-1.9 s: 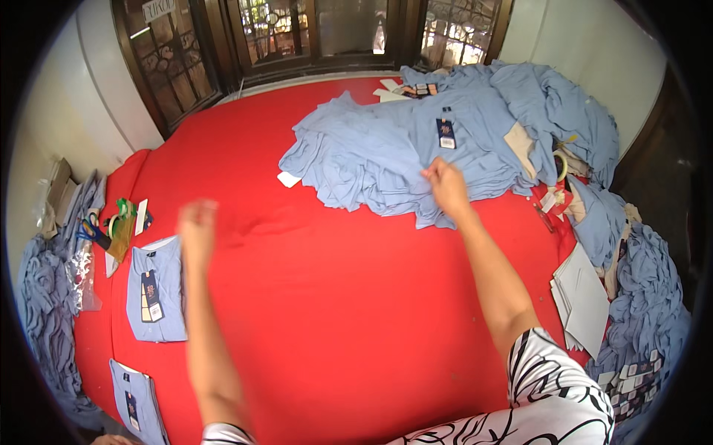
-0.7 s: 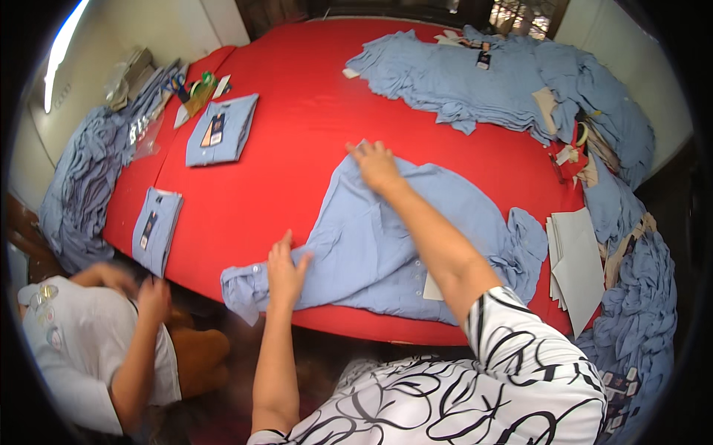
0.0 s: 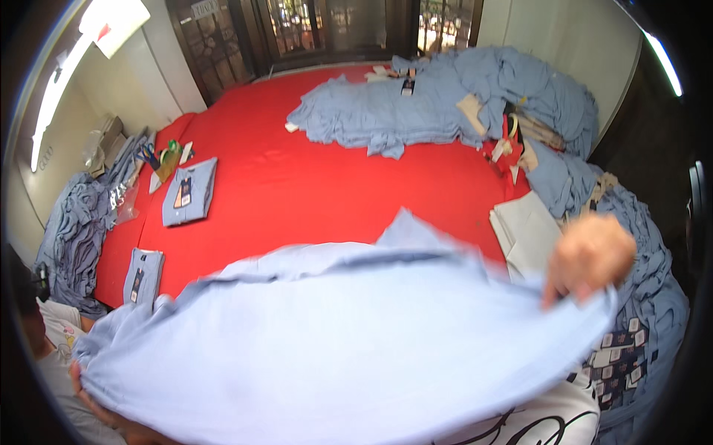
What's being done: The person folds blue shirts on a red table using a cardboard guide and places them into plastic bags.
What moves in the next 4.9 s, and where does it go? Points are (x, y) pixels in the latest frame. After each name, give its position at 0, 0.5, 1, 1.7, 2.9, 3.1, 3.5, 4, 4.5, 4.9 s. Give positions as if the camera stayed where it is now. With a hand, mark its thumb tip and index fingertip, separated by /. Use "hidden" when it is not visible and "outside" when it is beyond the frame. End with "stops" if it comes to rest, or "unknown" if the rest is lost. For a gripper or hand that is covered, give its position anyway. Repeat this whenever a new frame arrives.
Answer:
light blue shirt: (345, 339) (364, 232) (378, 238) (370, 251) (348, 252) (348, 246) (370, 252) (374, 253) (374, 250) (367, 243)
left hand: (73, 352)/(64, 327) (244, 126)/(245, 98) (283, 321)/(264, 318) (291, 318)/(267, 299) (253, 205)/(248, 194) (241, 226)/(234, 209) (247, 303)/(233, 294) (248, 316)/(240, 307) (268, 279)/(260, 266) (267, 231)/(262, 222)
right hand: (580, 288)/(577, 292) (453, 139)/(463, 118) (494, 288)/(497, 277) (471, 296)/(482, 275) (437, 173)/(447, 159) (453, 198)/(463, 179) (484, 309)/(501, 289) (501, 301)/(508, 301) (490, 226)/(496, 227) (485, 212)/(493, 212)

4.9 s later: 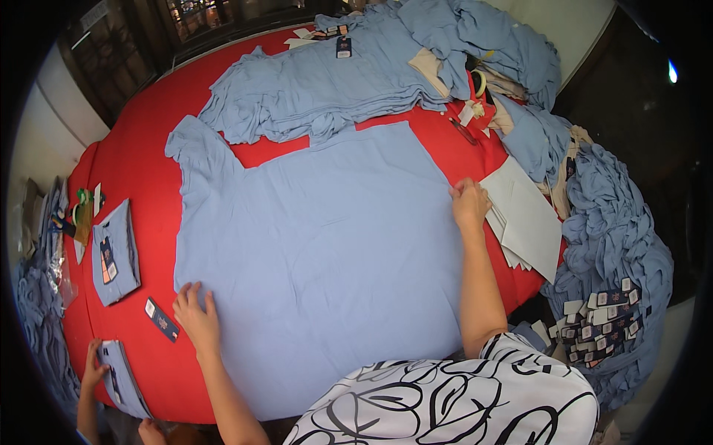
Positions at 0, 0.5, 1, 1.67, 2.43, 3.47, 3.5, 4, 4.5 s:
light blue shirt: (323, 261) (340, 253) (314, 278) (328, 282) (332, 294) (351, 256) (346, 258) (322, 291) (338, 288)
cardboard insert sheet: (524, 217) (524, 217) (525, 206) (236, 297) (247, 299) (239, 301) (238, 302) (194, 320) (194, 320)
left hand: (206, 295)/(195, 284) (198, 235)/(185, 215) (187, 311)/(174, 297) (208, 353)/(199, 348) (203, 357)/(196, 351) (257, 307)/(222, 294) (257, 308)/(222, 294) (234, 312)/(201, 299) (238, 321)/(231, 299)
right hand: (452, 191)/(461, 189) (452, 179)/(456, 153) (545, 256)/(542, 244) (226, 257)/(212, 246) (228, 255)/(214, 247) (232, 191)/(229, 182) (228, 200)/(224, 191) (233, 319)/(223, 299) (393, 163)/(384, 154)

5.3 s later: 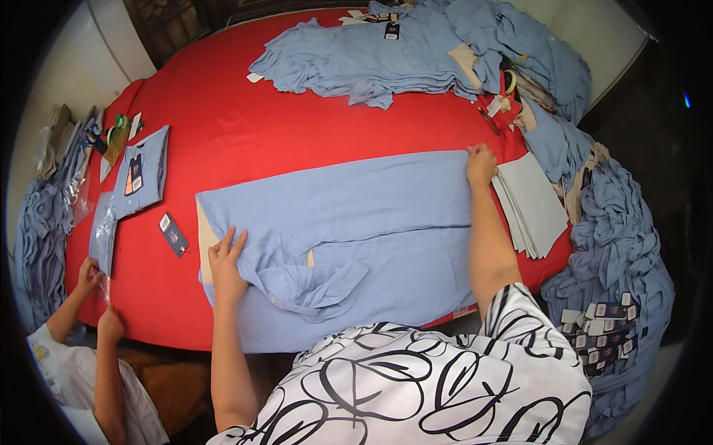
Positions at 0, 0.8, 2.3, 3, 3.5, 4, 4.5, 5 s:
light blue shirt: (345, 239) (324, 261) (327, 221) (310, 219) (293, 225) (315, 218) (325, 222) (293, 224)
left hand: (248, 263)/(245, 234) (243, 265)/(235, 242) (230, 241)/(219, 241) (232, 242)/(220, 238) (231, 237)/(222, 237) (223, 238)/(220, 228) (209, 236)/(212, 224) (211, 235)/(215, 227)
right hand: (465, 146)/(472, 147) (351, 260)/(348, 246) (471, 178)/(476, 180) (392, 142)/(392, 123) (247, 120)/(238, 113) (394, 223)/(376, 219) (472, 197)/(489, 188) (343, 227)/(349, 209)

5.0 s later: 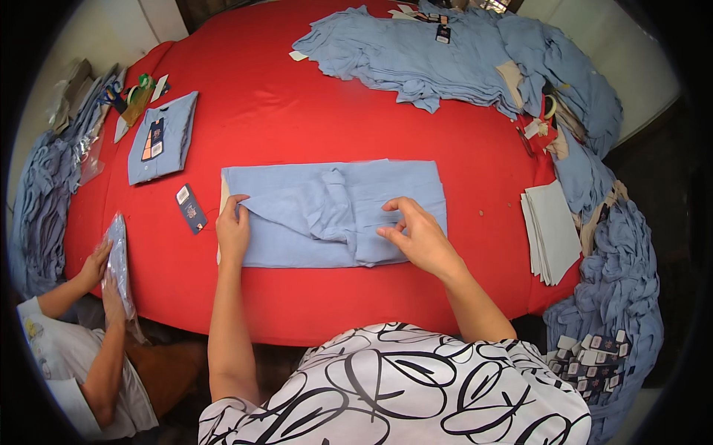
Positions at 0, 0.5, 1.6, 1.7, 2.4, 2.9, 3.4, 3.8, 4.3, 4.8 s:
light blue shirt: (334, 214) (322, 216) (282, 216) (282, 218) (283, 230) (289, 233) (291, 224) (358, 199) (367, 210) (366, 215)
cardboard insert sheet: (224, 195) (224, 195) (218, 195) (216, 198) (218, 232) (224, 237) (224, 227) (350, 260) (373, 272) (367, 279)
left hand: (240, 208)/(244, 200) (408, 223)/(392, 196) (231, 222)/(225, 209) (227, 230)/(223, 217) (330, 189)/(315, 164) (329, 175)/(320, 157) (246, 242)/(234, 245) (350, 270)/(344, 264) (328, 262)/(315, 257) (324, 266)/(314, 265)
right hand: (389, 227)/(397, 210) (418, 214)/(414, 197) (336, 202)/(335, 192) (334, 205)/(338, 198) (342, 206)/(345, 203) (322, 217)/(324, 204) (322, 207)/(326, 187) (367, 229)/(356, 205) (417, 245)/(423, 235) (408, 259)/(414, 261)

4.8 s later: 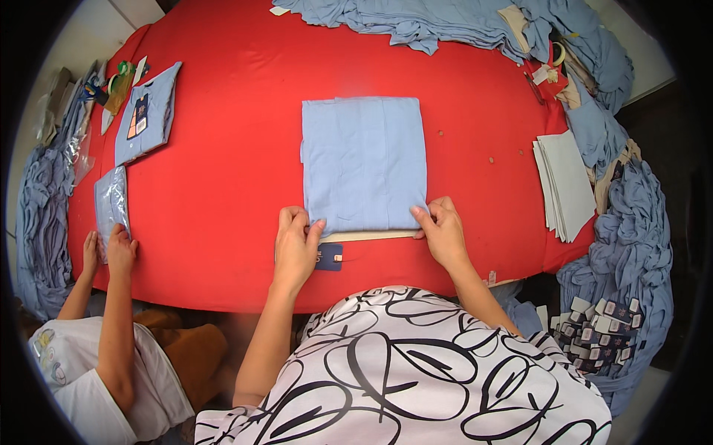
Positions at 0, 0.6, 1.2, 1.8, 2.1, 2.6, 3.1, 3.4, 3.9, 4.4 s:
light blue shirt: (364, 165) (364, 168) (375, 180) (361, 165) (359, 166) (211, 107) (206, 100) (203, 82) stops
cardboard insert sheet: (368, 235) (370, 242) (376, 258) (355, 96) (341, 97) (197, 47) (206, 45) (194, 34) hidden hidden
light blue shirt: hidden hidden hidden outside outside outside outside outside (391, 191) (390, 240)
left hand: (322, 224)/(312, 223) (328, 226)/(309, 232) (304, 210)/(296, 183) (308, 100)/(304, 95) (302, 104)/(294, 101) (172, 63)/(170, 57) (180, 53)/(172, 50) (298, 47)/(299, 60) (197, 229)/(204, 205) (313, 301)/(294, 294)
right hand: (413, 211)/(421, 213) (406, 219)/(421, 210) (462, 202)/(449, 198) (403, 98)/(401, 92) (395, 100)/(394, 102) (237, 41)/(239, 39) (422, 13)/(429, 11) (401, 59)/(410, 59) (463, 200)/(468, 182) (374, 134)/(378, 126)

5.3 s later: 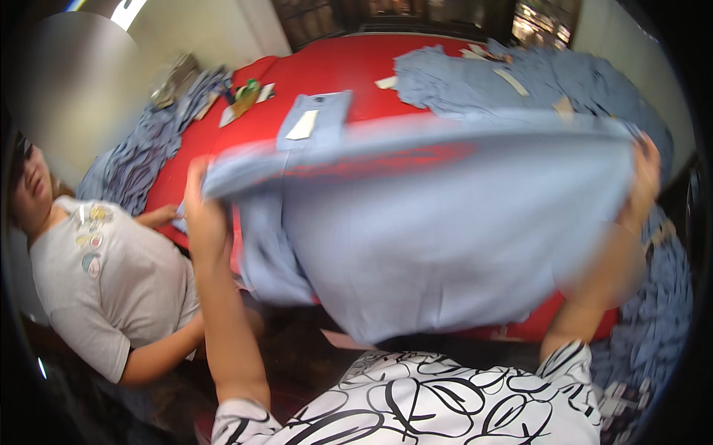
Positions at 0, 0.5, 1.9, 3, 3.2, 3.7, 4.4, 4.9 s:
light blue shirt: (429, 222) (437, 192) (450, 218) stops
bundle of clear plastic bags: hidden hidden outside (494, 442) (504, 434) outside outside (472, 348)
left hand: (211, 166)/(226, 156) (407, 248)/(407, 220) (502, 436)/(512, 423) (502, 441)/(506, 423) outside/(499, 435) outside outside (393, 378)/(415, 353)
right hand: (636, 144)/(638, 132) (533, 382)/(544, 376) outside outside outside outside outside outside/(528, 430)

